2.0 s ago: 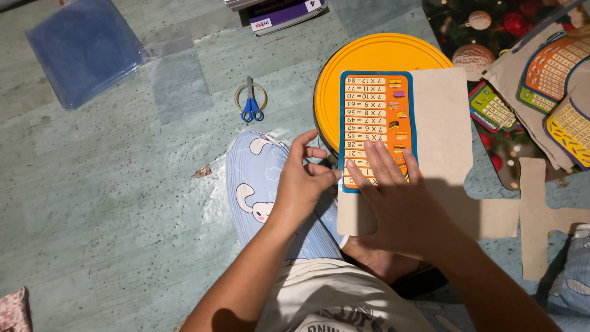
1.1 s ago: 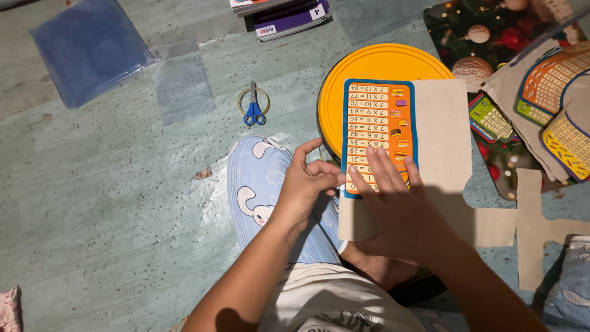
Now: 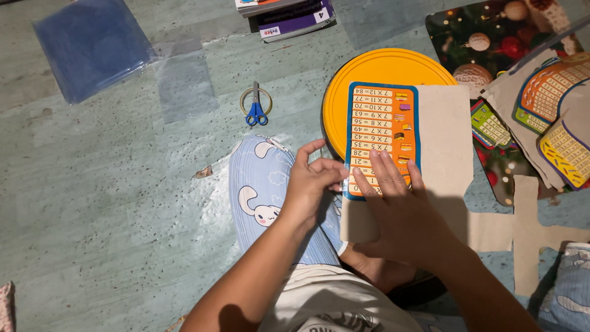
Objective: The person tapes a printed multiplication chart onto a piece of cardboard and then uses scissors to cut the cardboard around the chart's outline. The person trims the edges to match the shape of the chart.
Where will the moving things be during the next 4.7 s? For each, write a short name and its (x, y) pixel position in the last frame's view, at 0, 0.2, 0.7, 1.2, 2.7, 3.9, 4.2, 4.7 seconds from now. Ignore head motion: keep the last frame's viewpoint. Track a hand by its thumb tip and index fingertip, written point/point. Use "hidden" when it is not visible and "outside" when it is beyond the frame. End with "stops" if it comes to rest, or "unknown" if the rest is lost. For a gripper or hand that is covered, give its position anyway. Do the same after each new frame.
left hand: (342, 170)/(325, 143) (343, 168)/(326, 144) (344, 190)/(329, 158) (347, 196)/(343, 189) (345, 169)/(350, 173) (353, 181)/(351, 198) (354, 203)/(354, 219) (350, 185)/(352, 197)
right hand: (358, 246)/(358, 171) (360, 247)/(356, 169) (358, 249)/(356, 171) (361, 249)/(361, 172) (364, 252)/(356, 170) (365, 242)/(368, 164) (367, 247)/(370, 170) (379, 235)/(364, 199)

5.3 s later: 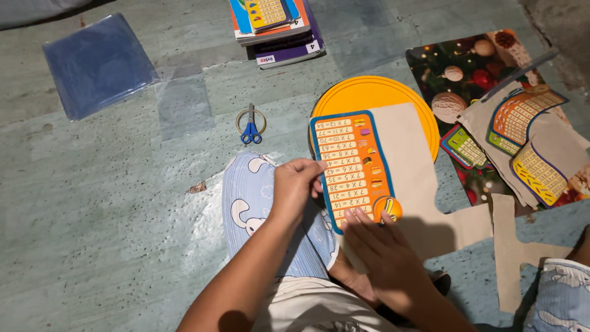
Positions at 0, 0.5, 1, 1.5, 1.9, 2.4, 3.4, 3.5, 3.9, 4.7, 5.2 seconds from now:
multiplication chart taped to cardboard: (380, 177) (377, 172) (384, 149) (382, 148) (370, 152) (367, 150) (384, 151) (389, 152) (406, 164) (396, 147) (384, 140)
blue-handled scissors: (251, 127) (251, 127) (251, 127) (251, 127) (251, 127) (251, 127) (269, 132) (273, 135) (297, 129) (363, 239) (354, 245)
left hand: (322, 163)/(325, 171) (296, 132)/(299, 137) (293, 151)/(295, 158) (289, 162)/(294, 167) (286, 161)/(289, 167) (276, 135)/(280, 142) (263, 138)/(261, 139) (264, 143)/(259, 138) (292, 137)/(293, 124) (374, 267)/(368, 256) (370, 275)/(359, 257)
right hand: (367, 262)/(347, 230) (380, 279)/(363, 236) (448, 219)/(419, 190) (350, 199)/(358, 154) (339, 194)/(357, 155) (332, 190)/(350, 150) (345, 189)/(368, 143) (347, 188)/(372, 147) (359, 195)/(388, 160) (442, 212)/(463, 201) (410, 209)/(409, 203)

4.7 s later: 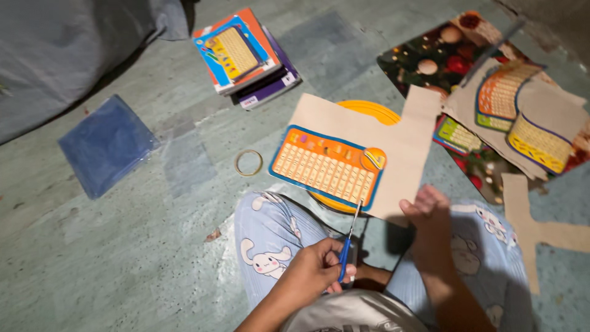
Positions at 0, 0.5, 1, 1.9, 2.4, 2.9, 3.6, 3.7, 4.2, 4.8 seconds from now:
multiplication chart taped to cardboard: (350, 154) (338, 151) (344, 161) (346, 163) (349, 162) (344, 165) stops
blue-handled scissors: (348, 243) (341, 251) (343, 251) (344, 258) (343, 257) (341, 259) stops
left hand: (352, 269)/(347, 260) (347, 277)/(339, 263) (346, 276)/(334, 263) (345, 281)/(335, 259) (344, 281)/(335, 260) (342, 281)/(332, 260) (341, 281)/(333, 262) (342, 281)/(333, 261) (340, 281)/(334, 263) (335, 281)/(334, 264)
right hand: (404, 201)/(423, 185) (378, 206)/(376, 201) (377, 221)/(380, 218) (375, 221)/(374, 214) (375, 209)/(380, 200) (370, 210)/(378, 203) (367, 211)/(371, 203) stops

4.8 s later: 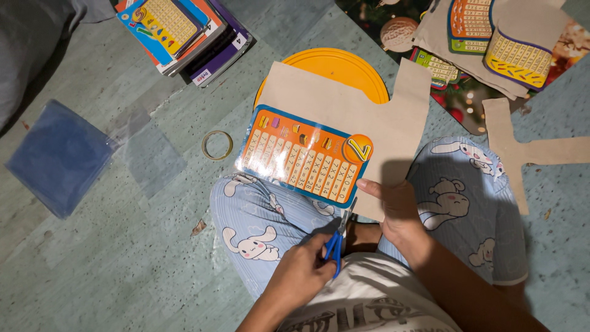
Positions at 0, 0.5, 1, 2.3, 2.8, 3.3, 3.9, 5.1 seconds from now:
multiplication chart taped to cardboard: (327, 139) (327, 138) (326, 140) (323, 148) (323, 146) (323, 146) (325, 150) (326, 154)
left hand: (336, 265)/(333, 246) (332, 263)/(333, 246) (335, 258)/(332, 238) (334, 257)/(332, 238) (331, 255)/(332, 239) stops
right hand: (361, 184)/(364, 175) (361, 183)/(362, 173) (359, 183)/(359, 175) (359, 183)/(368, 166) (358, 182)/(365, 163) (359, 183)/(363, 167) (360, 174)/(374, 161) (361, 180)/(368, 176)

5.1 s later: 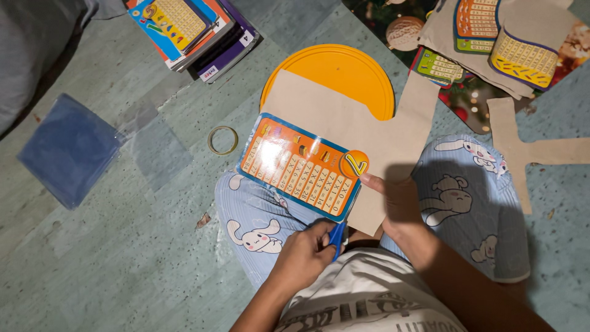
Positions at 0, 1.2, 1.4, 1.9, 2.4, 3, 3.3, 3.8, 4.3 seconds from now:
blue-handled scissors: (341, 227) (342, 229) (344, 228) (345, 227) (347, 225) (347, 223) (348, 221) stops
left hand: (333, 248)/(335, 232) (335, 250)/(339, 232) (340, 247)/(328, 247) (338, 247)/(326, 251) (345, 244)/(335, 251) (344, 242)/(337, 247) (343, 239)/(336, 243) (338, 239)/(329, 247) (346, 238)/(347, 237)
right hand: (364, 178)/(371, 175) (371, 173)/(390, 181) (373, 180)/(381, 172) (372, 177)/(380, 174) (373, 176)/(383, 178) (376, 174)/(385, 176) (377, 175)/(378, 168) stops

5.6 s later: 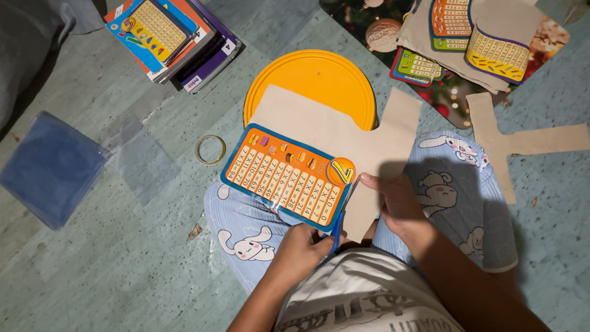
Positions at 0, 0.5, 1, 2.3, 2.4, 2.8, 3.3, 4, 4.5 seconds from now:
multiplication chart taped to cardboard: (313, 161) (312, 170) (313, 169) (320, 164) (323, 161) (325, 152) (337, 118) (314, 137) (318, 133)
blue-handled scissors: (340, 219) (349, 212) (349, 211) (322, 220) (327, 213) (326, 213) (274, 214) (234, 146) (246, 136)
left hand: (337, 239)/(338, 237) (347, 231)/(339, 222) (347, 230)/(341, 219) (321, 217)/(327, 197) (316, 218)/(325, 196) (315, 217)/(325, 193) (260, 247)/(264, 220) (257, 160)/(250, 145) (268, 146)/(250, 131)
right hand: (366, 178)/(361, 172) (364, 184)/(360, 182) (362, 183)/(361, 176) (399, 143)/(415, 116) (390, 134)/(399, 103) (374, 151)/(355, 113) (372, 129)/(366, 94) (364, 156)/(354, 128) (339, 155)/(355, 106)

